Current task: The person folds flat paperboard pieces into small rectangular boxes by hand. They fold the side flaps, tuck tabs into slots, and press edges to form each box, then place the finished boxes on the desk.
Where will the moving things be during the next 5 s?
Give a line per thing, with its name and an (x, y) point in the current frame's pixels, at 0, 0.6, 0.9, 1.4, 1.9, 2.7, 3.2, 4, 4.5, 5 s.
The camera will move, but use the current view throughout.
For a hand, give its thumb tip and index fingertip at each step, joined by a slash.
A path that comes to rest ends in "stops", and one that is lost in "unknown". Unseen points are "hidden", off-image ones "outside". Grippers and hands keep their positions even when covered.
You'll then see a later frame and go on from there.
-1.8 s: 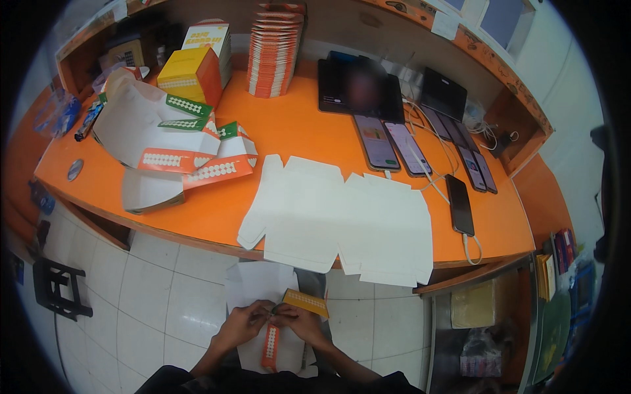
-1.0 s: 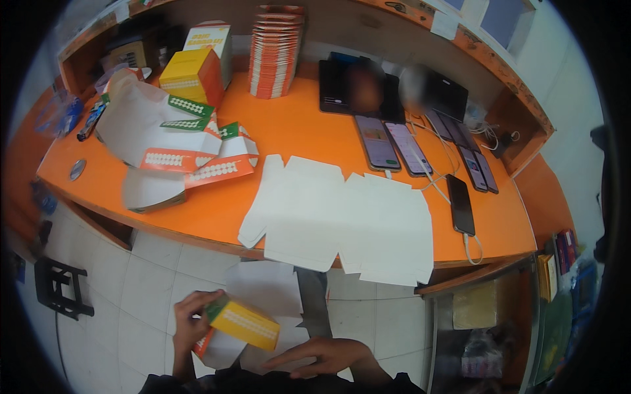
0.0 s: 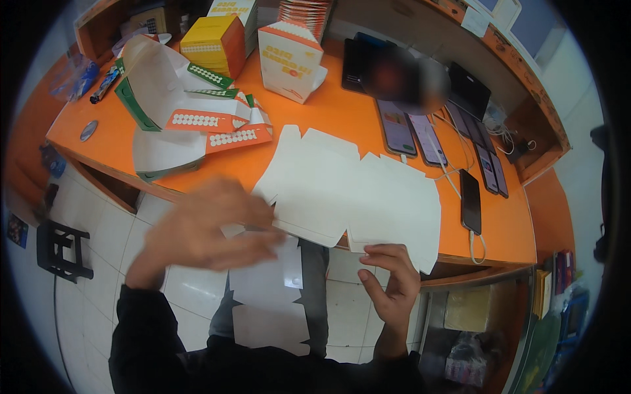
yellow, orange and green paperboard clamshell box: (268, 297) (270, 297) (276, 298) (278, 307) (276, 309) (277, 310) (280, 311) (283, 308) (289, 302) (290, 307)
left hand: (254, 239)/(258, 224) (243, 262)/(238, 250) (255, 255)/(258, 251) (253, 250)/(262, 244) (249, 249)/(260, 245) (253, 251)/(261, 248) (262, 259)/(260, 246) (273, 276)/(270, 275) (278, 277)/(274, 275) (282, 286)/(280, 276)
right hand: (356, 273)/(359, 261) (254, 250)/(253, 233) (268, 250)/(270, 233) (265, 266)/(268, 245) (261, 268)/(264, 247) (261, 269)/(268, 250) (263, 276)/(269, 265) (295, 271)/(301, 269) (280, 283)/(282, 272) (289, 282)/(287, 277)

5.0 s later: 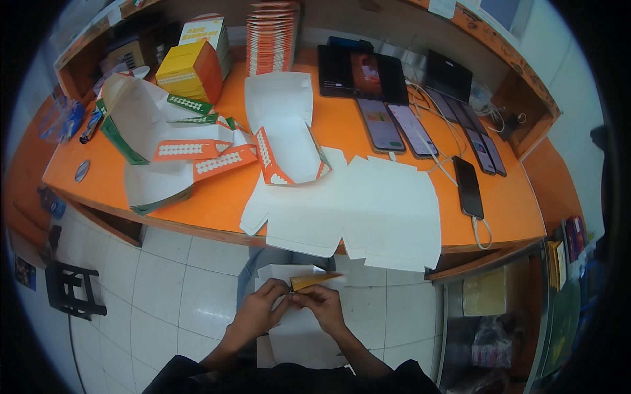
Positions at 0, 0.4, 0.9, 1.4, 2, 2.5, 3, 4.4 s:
yellow, orange and green paperboard clamshell box: (301, 320) (301, 323) (294, 316) (300, 308) (299, 313) (302, 313) (303, 313) (310, 308)
left hand: (289, 301)/(287, 292) (294, 300)/(294, 285) (265, 284)/(271, 292) (265, 280)/(262, 277) (276, 295)/(276, 290) (283, 306)/(284, 292) (278, 312)/(283, 290) (275, 305)/(273, 298)
right hand: (297, 296)/(294, 291) (301, 290)/(296, 285) (264, 317)/(274, 284) (282, 296)/(283, 288) (283, 300)/(282, 289) (287, 294)/(287, 290) (294, 289)/(292, 286) (276, 316)/(280, 304)

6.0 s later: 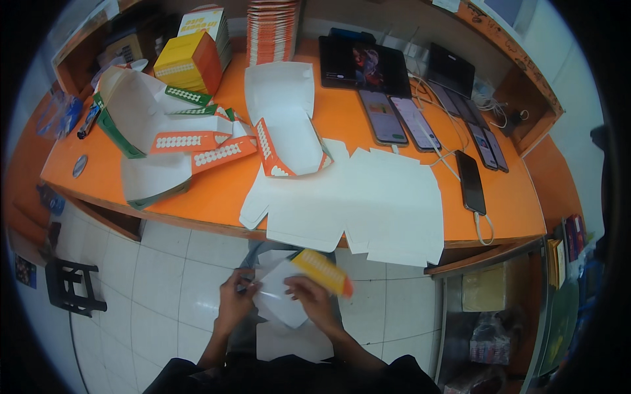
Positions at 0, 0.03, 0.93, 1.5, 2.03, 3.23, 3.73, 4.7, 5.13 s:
yellow, orange and green paperboard clamshell box: (299, 286) (296, 287) (282, 274) (264, 283) (266, 301) (251, 281) (251, 277) (257, 302) (264, 305)
left hand: (261, 285)/(254, 274) (257, 283)/(249, 271) (276, 300)/(269, 287) (280, 297)/(280, 291) (285, 298)/(281, 290) (280, 293)/(280, 291) (280, 293)/(281, 288) (273, 281)/(264, 274) (278, 296)/(268, 289)
right hand: (287, 294)/(287, 285) (294, 290)/(297, 280) (303, 295)/(306, 294) (297, 299)/(297, 300) (293, 299)/(294, 291) (290, 294)/(291, 291) (281, 297)/(283, 277) (286, 289)/(287, 274) (290, 278)/(289, 277)

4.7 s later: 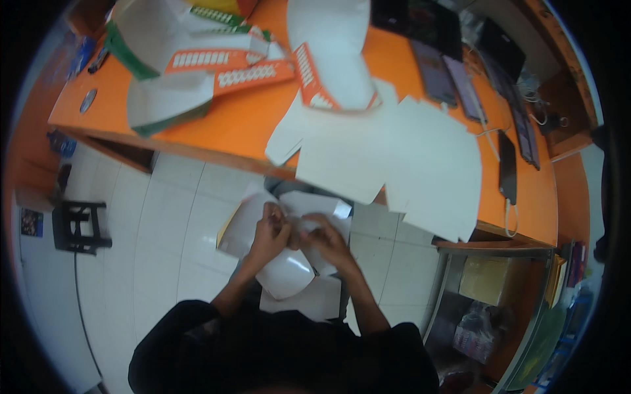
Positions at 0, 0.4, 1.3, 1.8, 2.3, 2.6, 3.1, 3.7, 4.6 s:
yellow, orange and green paperboard clamshell box: (266, 246) (274, 250) (275, 252) (283, 260) (287, 252) (290, 255) (289, 248) stops
left hand: (287, 225)/(278, 217) (290, 242)/(281, 234) (301, 239)/(296, 226) (302, 245)/(302, 241) (297, 223)/(294, 219) (296, 224)/(294, 223) (305, 230)/(303, 221) (304, 231)/(302, 225) (296, 228)/(297, 221)
right hand: (300, 236)/(303, 219) (306, 224)/(305, 223) (307, 232)/(304, 229) (298, 245)/(309, 228) (307, 235)/(310, 219) (312, 232)/(314, 221) stops

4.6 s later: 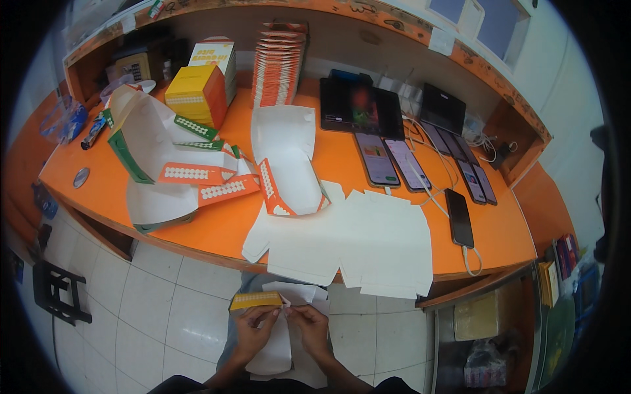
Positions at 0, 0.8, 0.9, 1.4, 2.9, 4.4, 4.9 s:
yellow, orange and green paperboard clamshell box: (266, 329) (298, 320) (301, 320) (265, 308) (263, 305) (206, 139) (206, 139)
white-backed paperboard box blank: (302, 345) (302, 345) (302, 345) (302, 345) (302, 345) (288, 339) (287, 342)
left hand: (275, 313)/(275, 308) (283, 341)/(271, 305) (288, 344)/(274, 310) (261, 315)/(243, 310) (255, 331)/(254, 320) (271, 312)/(261, 294) (265, 302)/(263, 295)
right hand: (288, 312)/(287, 308) (331, 292)/(337, 292) (332, 292)/(339, 290) (282, 324)/(290, 317) (282, 331)/(275, 311) (281, 300)/(284, 277) (272, 304)/(276, 288)

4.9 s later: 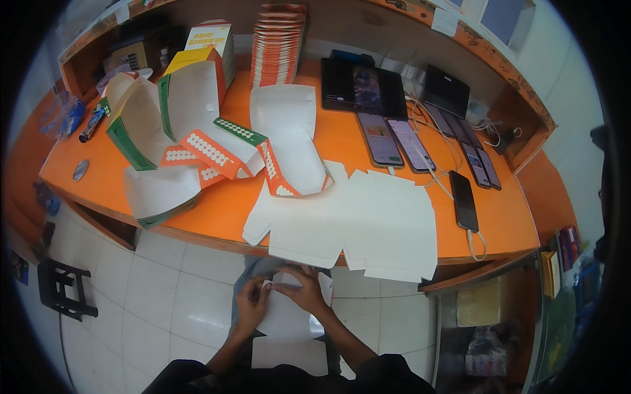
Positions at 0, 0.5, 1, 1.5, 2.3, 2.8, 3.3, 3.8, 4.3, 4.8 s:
white-backed paperboard box blank: (290, 327) (291, 329) (287, 330) (288, 330) (292, 331) (293, 327) (295, 326) (304, 322) stops
left hand: (268, 287)/(266, 279) (269, 288)/(266, 281) (261, 291)/(258, 290) (277, 296)/(267, 282) (279, 300)/(273, 280) (273, 297)/(270, 299) (273, 302)/(267, 304) (264, 294)/(258, 296) (275, 302)/(274, 298) (285, 318)/(286, 295)
right hand: (275, 289)/(279, 271) (280, 291)/(283, 273) (277, 296)/(282, 287) (281, 303)/(284, 296) (283, 299)/(285, 293) (275, 302)/(279, 286) (262, 325)/(273, 298) (280, 305)/(280, 294) (281, 307)/(280, 296) (287, 297)/(289, 296)

